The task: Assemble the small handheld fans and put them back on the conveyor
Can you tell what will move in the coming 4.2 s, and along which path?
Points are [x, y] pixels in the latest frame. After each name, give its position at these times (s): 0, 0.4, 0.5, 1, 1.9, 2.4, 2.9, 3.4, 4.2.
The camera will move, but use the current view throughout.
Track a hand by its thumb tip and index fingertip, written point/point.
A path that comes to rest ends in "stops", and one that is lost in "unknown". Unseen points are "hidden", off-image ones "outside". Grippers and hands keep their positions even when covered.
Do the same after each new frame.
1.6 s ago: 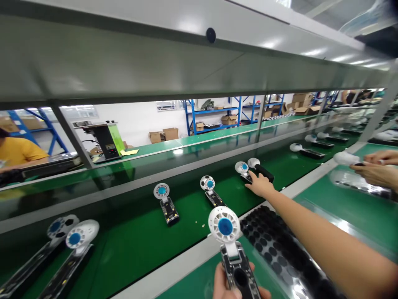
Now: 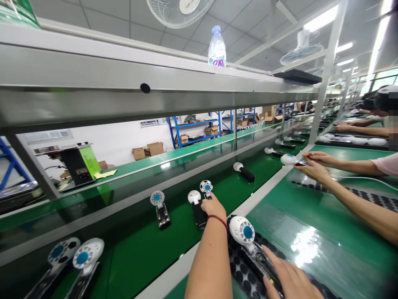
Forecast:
white handheld fan with black handle: hidden [256, 253] [249, 249] [258, 262] stops
soccer-ball patterned handheld fan: [207, 192] [206, 203] [201, 242] [209, 267] outside stops
white handheld fan with black handle: [160, 208] [160, 208] [160, 208] [172, 203] outside outside outside outside outside
left hand: [221, 201]/[215, 197] [201, 200]/[199, 193] [187, 209]/[188, 197] [212, 274]/[216, 255] [177, 249]/[182, 243] [180, 294]/[177, 285] [175, 278]/[198, 295] [178, 282]/[205, 294] [192, 287]/[196, 276]

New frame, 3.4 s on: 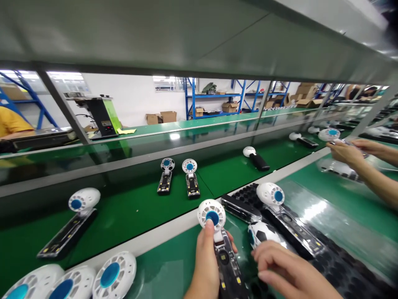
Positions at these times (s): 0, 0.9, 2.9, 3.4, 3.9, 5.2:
white handheld fan with black handle: [220, 247] [226, 248] [174, 178] stops
white handheld fan with black handle: [191, 178] [191, 178] [219, 184] [222, 247] [224, 250] [224, 244]
left hand: [208, 215]/[227, 229] [223, 221]/[221, 216] unknown

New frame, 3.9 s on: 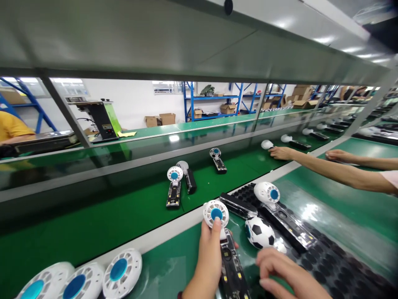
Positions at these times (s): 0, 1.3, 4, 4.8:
white handheld fan with black handle: [224, 245] [224, 239] [240, 158] [240, 158]
white handheld fan with black handle: [174, 187] [174, 187] [220, 236] [227, 236]
left hand: [216, 216]/[218, 218] [219, 221]/[215, 211] [210, 229]/[219, 232] [219, 235]/[216, 232]
right hand: [256, 269]/[260, 281] [236, 248]/[229, 234] unknown

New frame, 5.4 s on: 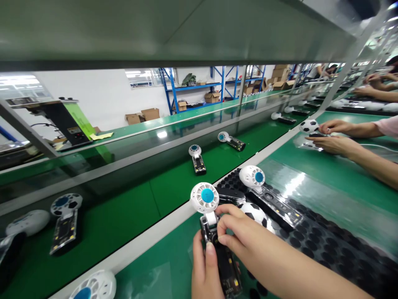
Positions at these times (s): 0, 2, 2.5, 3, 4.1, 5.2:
white handheld fan with black handle: [214, 233] [155, 182] stops
soccer-ball patterned handheld fan: [65, 222] hidden [206, 237] [217, 250] [218, 254] [174, 167]
white handheld fan with black handle: [19, 237] [19, 237] [19, 237] [19, 237] [19, 237] [158, 177]

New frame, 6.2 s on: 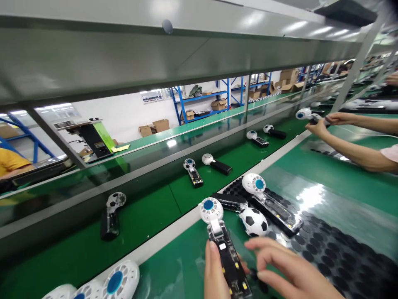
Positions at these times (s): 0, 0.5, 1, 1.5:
left hand: [210, 237]/[230, 244] [217, 241]/[217, 234] [218, 240]/[218, 236] [216, 242]/[216, 239]
right hand: [258, 266]/[262, 279] [239, 242]/[237, 253] [238, 243]/[235, 254] [234, 249]/[230, 250]

